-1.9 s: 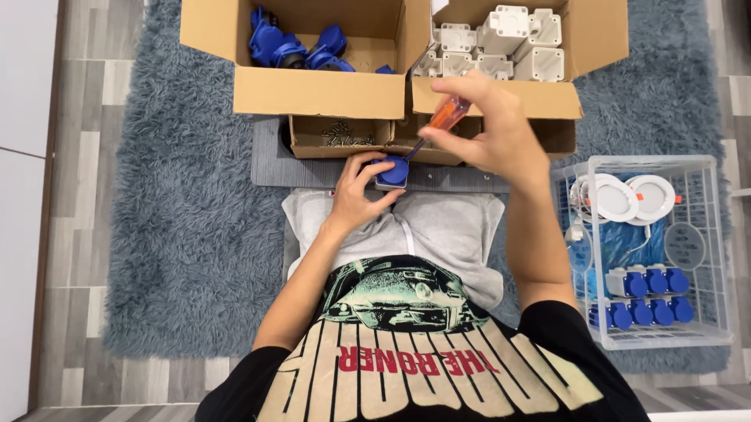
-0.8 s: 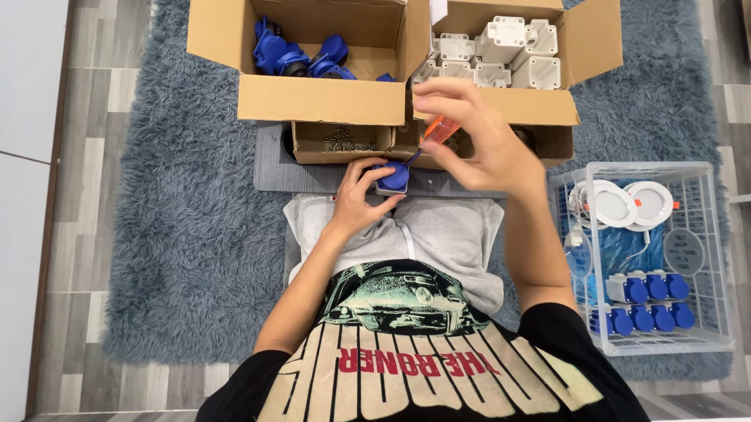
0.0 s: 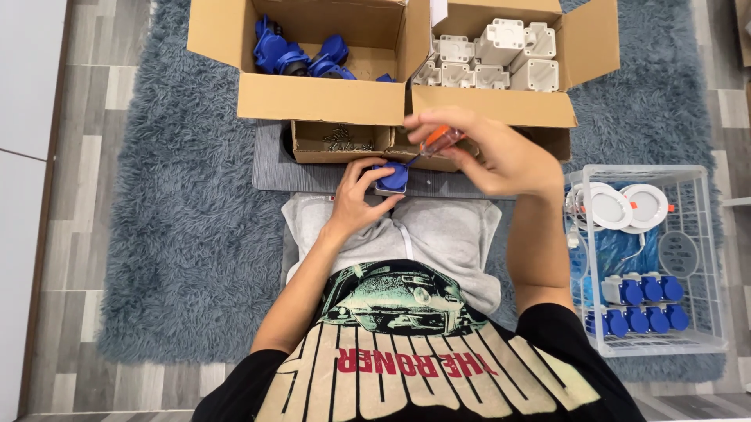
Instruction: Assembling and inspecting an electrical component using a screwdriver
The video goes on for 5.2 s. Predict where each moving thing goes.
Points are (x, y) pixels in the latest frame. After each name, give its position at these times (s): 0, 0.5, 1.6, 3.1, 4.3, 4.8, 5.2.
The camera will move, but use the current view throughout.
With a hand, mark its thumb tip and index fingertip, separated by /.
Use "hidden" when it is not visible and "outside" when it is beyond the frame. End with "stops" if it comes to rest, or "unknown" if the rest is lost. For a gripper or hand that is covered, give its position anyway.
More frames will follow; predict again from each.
orange-handled screwdriver: (435, 143) (434, 135) (431, 142) (411, 132) (474, 161) (488, 158) (484, 164)
small dark screw: hidden hidden hidden hidden (369, 165) (386, 151) (381, 157)
left hand: (401, 194)/(394, 170) (401, 195)/(394, 170) (400, 201)/(392, 178) (412, 206)/(382, 168) (363, 171)/(364, 160) (358, 138)/(368, 139) (373, 162)/(378, 157)
right hand: (443, 148)/(417, 112) (407, 130)/(421, 91) (420, 138)/(441, 97) (404, 136)/(425, 114) (522, 159)/(543, 146) (543, 163)/(561, 151) (537, 166)/(556, 154)

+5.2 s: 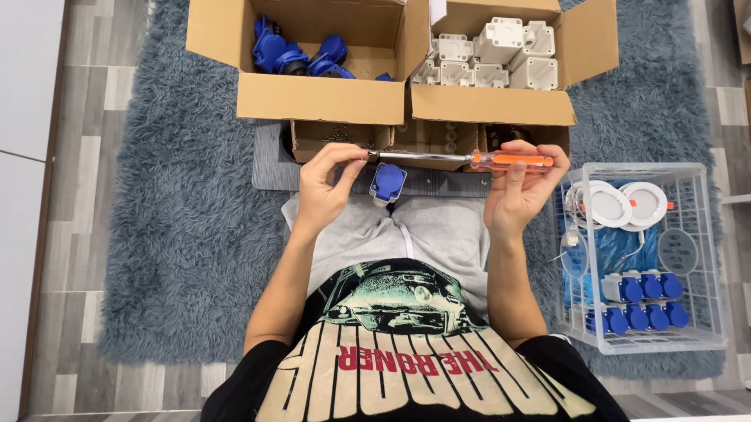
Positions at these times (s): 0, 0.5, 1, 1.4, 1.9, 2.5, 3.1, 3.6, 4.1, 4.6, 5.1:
orange-handled screwdriver: (475, 161) (475, 167) (482, 153) (451, 133) (430, 124) (428, 130) (422, 137) (423, 142) (422, 136) (425, 132) (420, 136)
small dark screw: (372, 154) (371, 166) (394, 189) (392, 172) hidden hidden hidden hidden hidden hidden hidden
left hand: (363, 159)/(368, 154) (365, 172)/(368, 165) (391, 209)/(383, 178) (395, 203)/(385, 174) (394, 201)/(386, 172) stops
right hand: (528, 162)/(547, 150) (507, 172)/(540, 152) (495, 145)/(538, 117) (453, 129)/(481, 98) (411, 135)/(427, 85) (424, 149)/(421, 96) (421, 149)/(408, 111) (436, 153)/(411, 111) (392, 141)/(408, 96) (404, 136)/(413, 96) (416, 152)/(405, 115)

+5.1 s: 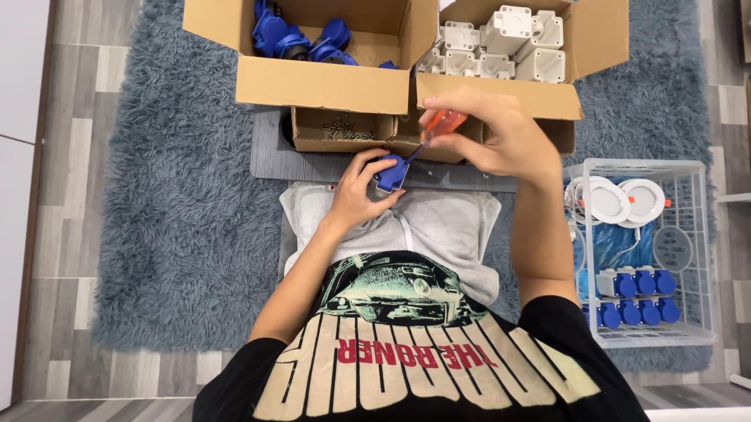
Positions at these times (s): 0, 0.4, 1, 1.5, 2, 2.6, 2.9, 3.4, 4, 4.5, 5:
orange-handled screwdriver: (438, 127) (440, 131) (439, 134) (444, 128) (440, 137) (439, 135) (444, 123) (437, 143) (439, 129) (436, 127) (465, 119)
right hand: (432, 144)/(424, 104) (421, 136)/(418, 96) (406, 136)/(422, 92) (421, 131)/(432, 94) (443, 143)/(430, 105) (445, 143)/(425, 102) (417, 125)/(437, 85) (440, 161)/(427, 126) (446, 138)/(436, 92) (432, 141)/(432, 90) (467, 121)/(514, 77)

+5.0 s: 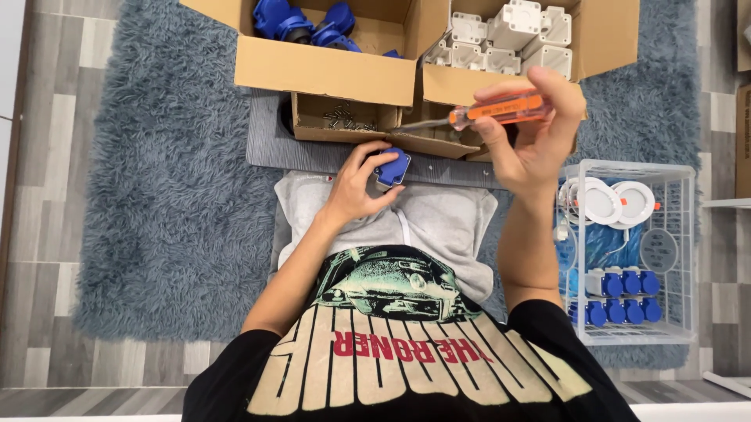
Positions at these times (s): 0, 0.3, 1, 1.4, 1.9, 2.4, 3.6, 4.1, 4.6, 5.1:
orange-handled screwdriver: (479, 115) (433, 110) (456, 119) (472, 128) (478, 129) (476, 137) (474, 123) (456, 117) (449, 136) (445, 126)
small dark screw: hidden hidden hidden (364, 132) (369, 132) (359, 140) (409, 159) hidden hidden hidden
left hand: (400, 187)/(394, 154) (400, 186)/(390, 152) (387, 164)/(364, 136) (360, 137)/(366, 121) (359, 134)/(365, 131) (351, 143)/(347, 140) (401, 187)/(396, 155) stops
right hand: (479, 116)/(535, 73) (421, 114)/(452, 85) (462, 119)/(502, 93) (500, 127)/(542, 105) (521, 130)/(556, 110) (514, 136)/(550, 116) (469, 126)/(504, 88) (432, 127)/(459, 80) (459, 150)/(441, 109) (428, 133)/(434, 86)

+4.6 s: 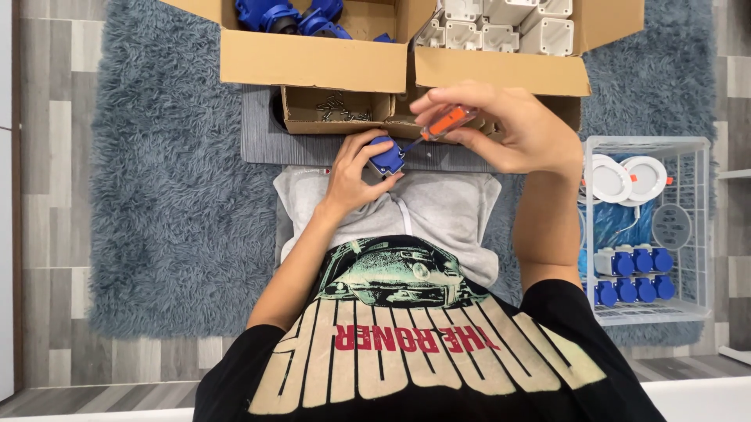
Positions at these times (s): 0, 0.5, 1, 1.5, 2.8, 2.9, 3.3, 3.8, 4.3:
right hand: (454, 138)/(431, 97) (420, 122)/(422, 72) (406, 124)/(424, 78) (431, 142)/(426, 97) (452, 138)/(424, 104) (449, 139)/(431, 105) (408, 124)/(422, 79) (428, 130)/(431, 93) (464, 135)/(429, 102)

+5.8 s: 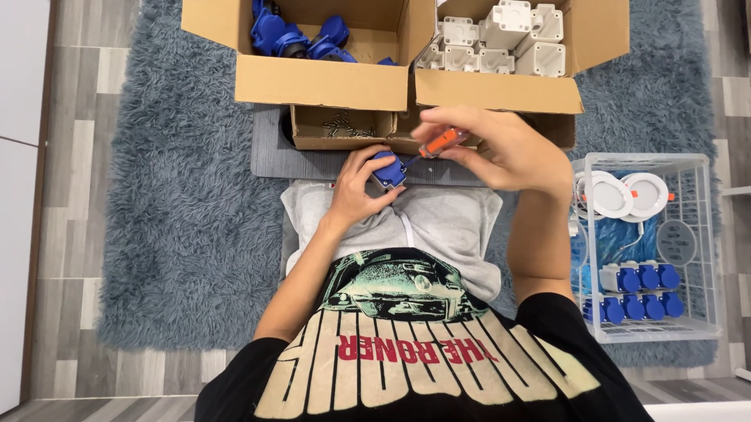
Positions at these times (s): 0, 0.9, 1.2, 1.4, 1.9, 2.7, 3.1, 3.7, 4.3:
orange-handled screwdriver: (438, 143) (436, 137) (438, 139) (440, 155) (437, 140) (435, 138) (438, 134) (479, 143) hidden
right hand: (443, 146)/(421, 112) (418, 142)/(421, 111) (420, 138)/(415, 107) (447, 154)/(421, 135) (406, 145)/(421, 99) (416, 142)/(419, 101) (427, 141)/(419, 100) (464, 133)/(512, 89) (383, 254)/(354, 242)

